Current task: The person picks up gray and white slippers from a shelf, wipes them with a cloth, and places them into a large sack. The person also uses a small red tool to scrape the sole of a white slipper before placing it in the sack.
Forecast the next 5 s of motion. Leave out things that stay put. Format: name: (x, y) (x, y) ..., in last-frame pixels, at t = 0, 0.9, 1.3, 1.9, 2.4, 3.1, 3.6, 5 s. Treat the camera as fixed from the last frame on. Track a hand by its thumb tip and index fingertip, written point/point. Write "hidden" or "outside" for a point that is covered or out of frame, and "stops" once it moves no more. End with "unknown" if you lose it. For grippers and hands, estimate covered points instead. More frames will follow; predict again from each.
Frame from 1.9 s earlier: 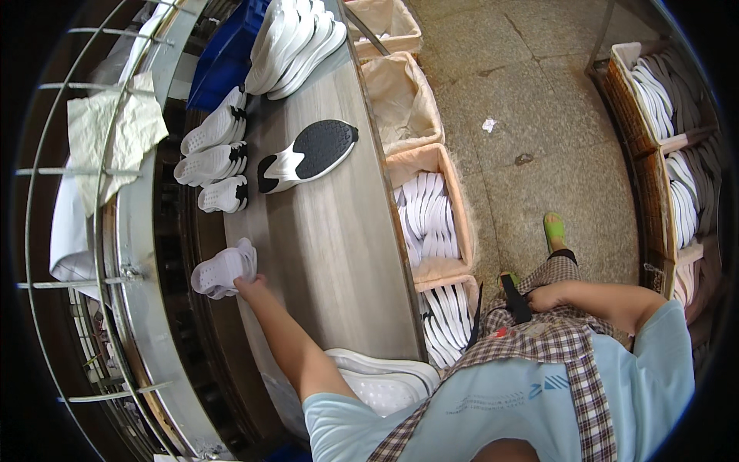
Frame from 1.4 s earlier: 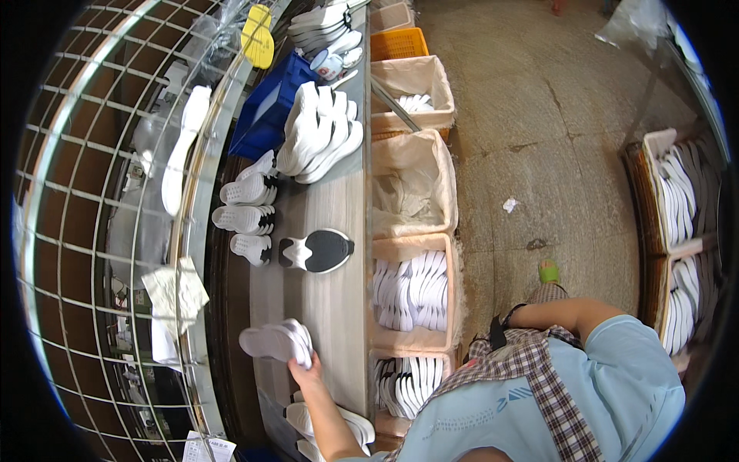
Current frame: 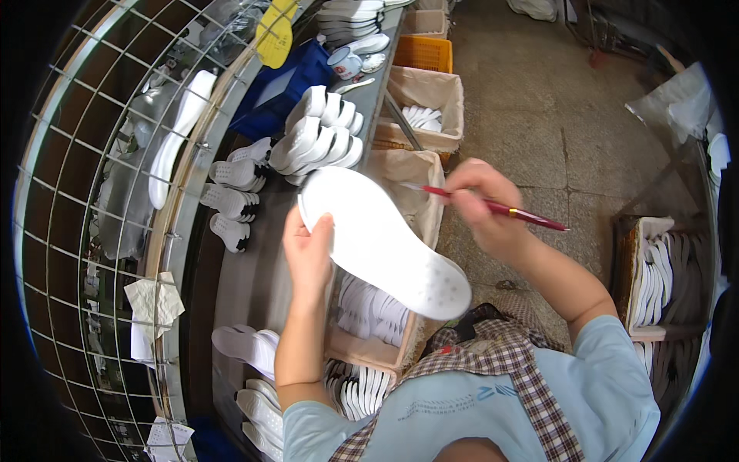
pair of white soles with black tread: (381, 243) (467, 256) (476, 238) (501, 127) (419, 52) (422, 92) (405, 96) (422, 75)
pair of white soles with black tread: (368, 44) (368, 44) (368, 44) (368, 44) (368, 44) (368, 44) (373, 37) outside
small red scraping tool: (491, 207) (453, 201) (541, 176) (554, 159) (529, 117) (410, 36) (413, 39) (517, 73)
left hand: (325, 217)/(316, 196) (429, 220)/(422, 196) (438, 206)/(427, 183) (475, 169)/(452, 146) (433, 73)/(423, 73) (448, 111)/(436, 108) (436, 112)/(424, 111) (453, 103)/(432, 97)
right hand: (457, 195)/(454, 201) (471, 212)/(485, 205) (533, 203)/(538, 197) (539, 175)/(538, 161) (531, 116)/(529, 121) (406, 39)/(411, 40) (406, 38)/(407, 43) (516, 44)/(500, 49)

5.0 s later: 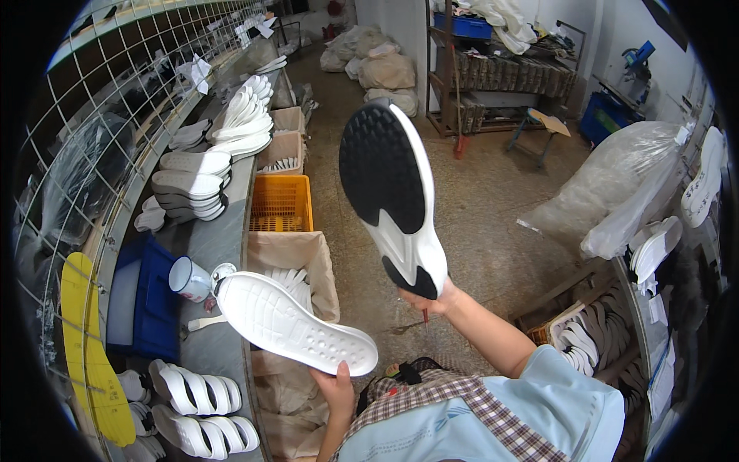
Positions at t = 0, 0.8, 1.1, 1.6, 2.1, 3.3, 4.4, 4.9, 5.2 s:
pair of white soles with black tread: (294, 323) (293, 315) (284, 278) (325, 300) (303, 231) (286, 262) (289, 282) (272, 310) (231, 348)
pair of white soles with black tread: (393, 199) (402, 224) (352, 213) (324, 255) (321, 275) (348, 256) (391, 231) (358, 254) (336, 260)
small red scraping tool: (425, 310) (442, 274) (434, 273) (418, 287) (399, 313) (406, 298) (433, 334) (433, 329) (418, 335)
left hand: (344, 363)/(313, 348) (338, 357)/(308, 340) (316, 333)/(284, 310) (305, 292)/(302, 272) (308, 282)/(296, 262) (306, 296)/(300, 294) (304, 317)/(295, 310) (302, 337)/(269, 333) (254, 357)/(232, 368)
right hand: (420, 259)/(398, 271) (437, 264)/(423, 254) (423, 267)/(413, 259) (392, 292)/(391, 267) (366, 341)/(382, 283) (401, 276)/(378, 270) (414, 279)/(384, 274) (418, 280)/(389, 274) (400, 284)/(383, 288)

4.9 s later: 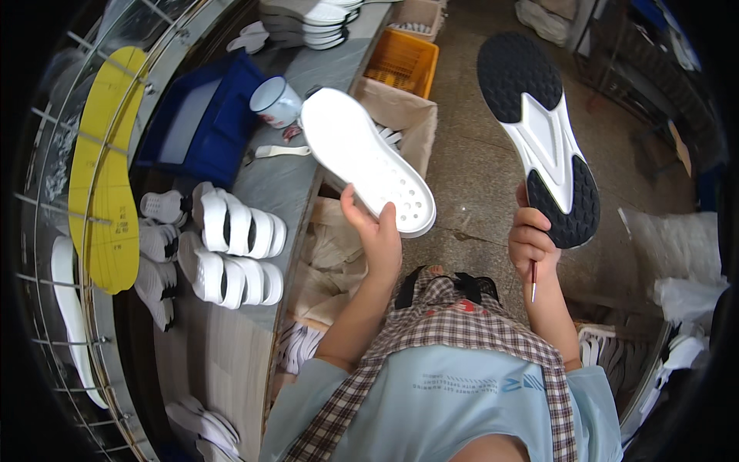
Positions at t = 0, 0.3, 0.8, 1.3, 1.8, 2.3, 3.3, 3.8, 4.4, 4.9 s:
pair of white soles with black tread: (367, 159) (298, 187) (280, 180) stops
pair of white soles with black tread: (539, 141) (501, 138) (458, 132) (427, 146) (391, 155) (367, 164) (319, 74) (325, 76) stops
small red scraping tool: (533, 268) (512, 264) (515, 179) (515, 222) (514, 259) hidden hidden hidden hidden hidden
left hand: (388, 203)/(352, 184) (320, 205)/(289, 209) (299, 187)/(272, 197) (417, 181)/(395, 149) (374, 153)/(400, 132) (352, 160)/(400, 123) (317, 63)/(312, 67) (457, 270)/(460, 233) (251, 438)/(236, 441) (221, 430)/(223, 425)
right hand: (547, 206)/(524, 182) (523, 199)/(505, 192) (503, 189)/(495, 168) (481, 206)/(482, 180) (511, 246)/(505, 257) (475, 294)/(477, 289) (482, 307)/(478, 304) (492, 336)/(489, 332) (452, 396)/(444, 387) (328, 423)/(322, 416)

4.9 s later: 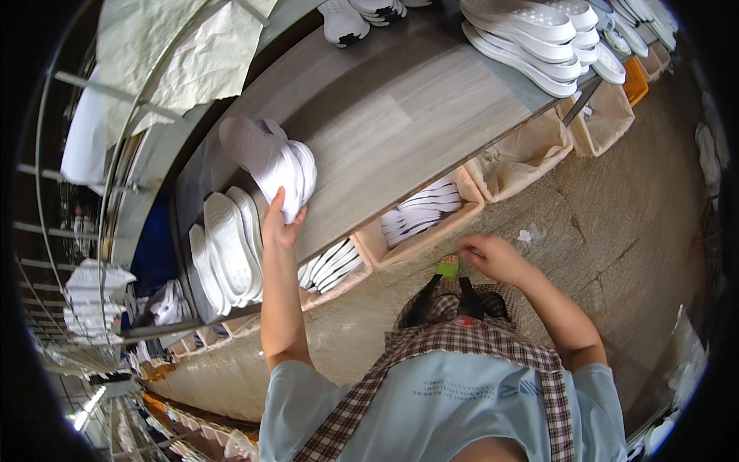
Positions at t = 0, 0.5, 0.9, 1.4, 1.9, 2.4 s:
stack of pale lavender-white soles: (271, 165) (417, 184) (526, 282) (557, 335) (563, 328) (583, 316)
left hand: (280, 189)/(279, 189) (408, 271)/(397, 208) (511, 237)/(535, 240) (557, 293)/(576, 305) (561, 293)/(578, 299) (570, 306)/(584, 284)
right hand: (466, 257)/(462, 245) (467, 235)/(453, 187) (571, 319)/(559, 269) (591, 362)/(582, 325) (584, 365)/(587, 318) (568, 383)/(590, 328)

